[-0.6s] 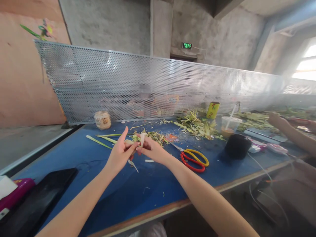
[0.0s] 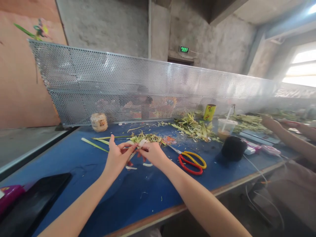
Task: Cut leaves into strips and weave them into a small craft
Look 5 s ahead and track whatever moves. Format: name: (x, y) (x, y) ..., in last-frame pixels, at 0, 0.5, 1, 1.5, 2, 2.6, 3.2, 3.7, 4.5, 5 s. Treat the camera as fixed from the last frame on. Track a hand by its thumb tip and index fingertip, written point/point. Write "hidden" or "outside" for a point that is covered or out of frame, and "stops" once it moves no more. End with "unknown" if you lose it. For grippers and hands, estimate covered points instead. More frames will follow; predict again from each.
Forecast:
left hand: (137, 145)/(111, 132) (132, 143)/(106, 130) (139, 150)/(121, 135) (140, 153)/(133, 140) (140, 150)/(125, 131) (137, 148)/(120, 132) (140, 148)/(123, 133) (139, 150)/(123, 136) (134, 146)/(118, 136) (136, 148)/(116, 130)
right hand: (138, 150)/(138, 157) (135, 150)/(135, 155) (139, 150)/(139, 149) (141, 141)/(145, 146) (138, 143)/(137, 142) (138, 147)/(135, 144) (140, 144)/(142, 147) (144, 140)/(143, 144) (136, 150)/(132, 152) (141, 144)/(138, 146)

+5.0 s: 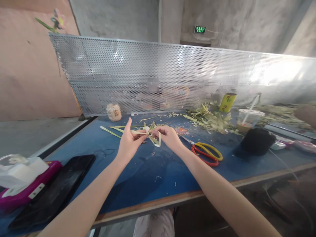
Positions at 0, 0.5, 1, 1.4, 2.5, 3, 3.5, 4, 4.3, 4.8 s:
pale woven leaf strip craft: (149, 134) (148, 134) (150, 137) (152, 139) (147, 138) (154, 138) (151, 140) (153, 138) (153, 144) (154, 138)
left hand: (149, 136)/(130, 119) (148, 134)/(129, 116) (151, 140)/(135, 118) (154, 143)/(143, 123) (151, 142)/(133, 120) (153, 144)/(139, 119) (154, 146)/(144, 122) (154, 142)/(138, 122) (155, 146)/(143, 123) (154, 139)/(145, 129)
right hand: (154, 133)/(151, 134) (149, 138)/(147, 144) (152, 135)/(151, 143) (155, 135)/(159, 139) (159, 141)/(150, 138) (156, 141)/(149, 129) (155, 139)/(149, 131) (156, 136)/(151, 128) (152, 138)/(153, 140) (161, 127)/(157, 137)

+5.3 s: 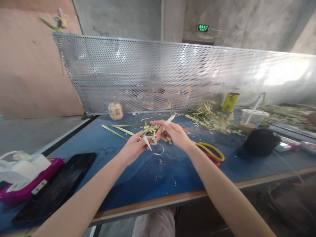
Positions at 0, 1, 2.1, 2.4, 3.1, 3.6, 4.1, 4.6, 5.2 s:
pale woven leaf strip craft: (154, 138) (153, 139) (153, 144) (151, 144) (150, 142) (148, 142) (147, 135) (146, 133) (142, 131)
left hand: (153, 138)/(148, 129) (154, 140)/(153, 134) (157, 145)/(155, 133) (156, 142)/(157, 137) (156, 140)/(155, 136) (153, 141)/(147, 132) (149, 136)/(148, 136) (148, 135)/(148, 134) (138, 129)/(138, 129)
right hand: (162, 123)/(151, 125) (159, 129)/(154, 125) (153, 138)/(150, 137) (153, 140)/(149, 139) (152, 139)/(147, 138) (152, 141)/(148, 142) (151, 141)/(152, 137) (151, 141)/(150, 142) (160, 140)/(159, 143)

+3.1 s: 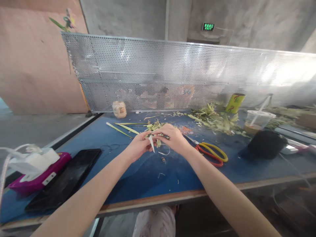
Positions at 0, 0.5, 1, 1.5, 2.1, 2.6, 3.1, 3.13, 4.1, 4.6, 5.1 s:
pale woven leaf strip craft: (154, 140) (152, 140) (151, 133) (150, 131) (146, 129) (151, 132) (155, 136) (155, 136) (156, 139) stops
left hand: (160, 138)/(159, 134) (157, 139)/(151, 130) (153, 134)/(152, 133) (152, 133)/(152, 132) (142, 127)/(142, 126) (150, 130)/(146, 123) (157, 134)/(151, 125) (157, 135)/(151, 126) (158, 138)/(150, 124) stops
right hand: (156, 137)/(151, 136) (156, 139)/(152, 140) (155, 139)/(156, 135) (155, 139)/(154, 140) (164, 138)/(163, 142) (158, 136)/(161, 141) (160, 131)/(159, 133) (160, 132)/(158, 134) (159, 137)/(160, 139) (157, 138)/(156, 140) (156, 140)/(158, 145)

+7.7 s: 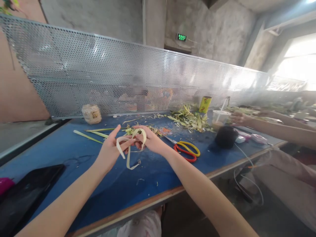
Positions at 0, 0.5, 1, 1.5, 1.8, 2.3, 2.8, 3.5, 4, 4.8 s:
left hand: (134, 141)/(121, 125) (135, 143)/(118, 125) (139, 149)/(124, 128) (138, 144)/(127, 130) (130, 141)/(120, 134) (132, 141)/(121, 129) (132, 142)/(117, 125) (130, 139)/(118, 128) (133, 142)/(120, 127) (132, 142)/(120, 124)
right hand: (134, 135)/(133, 129) (132, 145)/(132, 132) (137, 136)/(133, 139) (139, 135)/(145, 145) (137, 145)/(130, 145) (131, 144)/(131, 144) (133, 138)/(135, 141) (134, 138)/(135, 140) (135, 136)/(137, 138) (135, 140)/(134, 147)

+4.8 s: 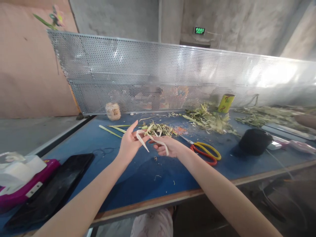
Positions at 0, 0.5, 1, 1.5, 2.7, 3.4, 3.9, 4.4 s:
pale woven leaf strip craft: (149, 137) (145, 136) (148, 136) (149, 136) (148, 139) (149, 144) (148, 143) (150, 139)
left hand: (150, 138)/(139, 120) (149, 137)/(138, 124) (152, 141)/(143, 124) (155, 139)/(147, 125) (151, 135)/(140, 123) (156, 145)/(137, 125) unknown
right hand: (152, 136)/(151, 143) (154, 140)/(149, 132) (152, 136)/(152, 137) (154, 133)/(152, 132) (152, 138)/(149, 139) (152, 142)/(146, 140) (153, 140)/(151, 142) (154, 133)/(151, 135)

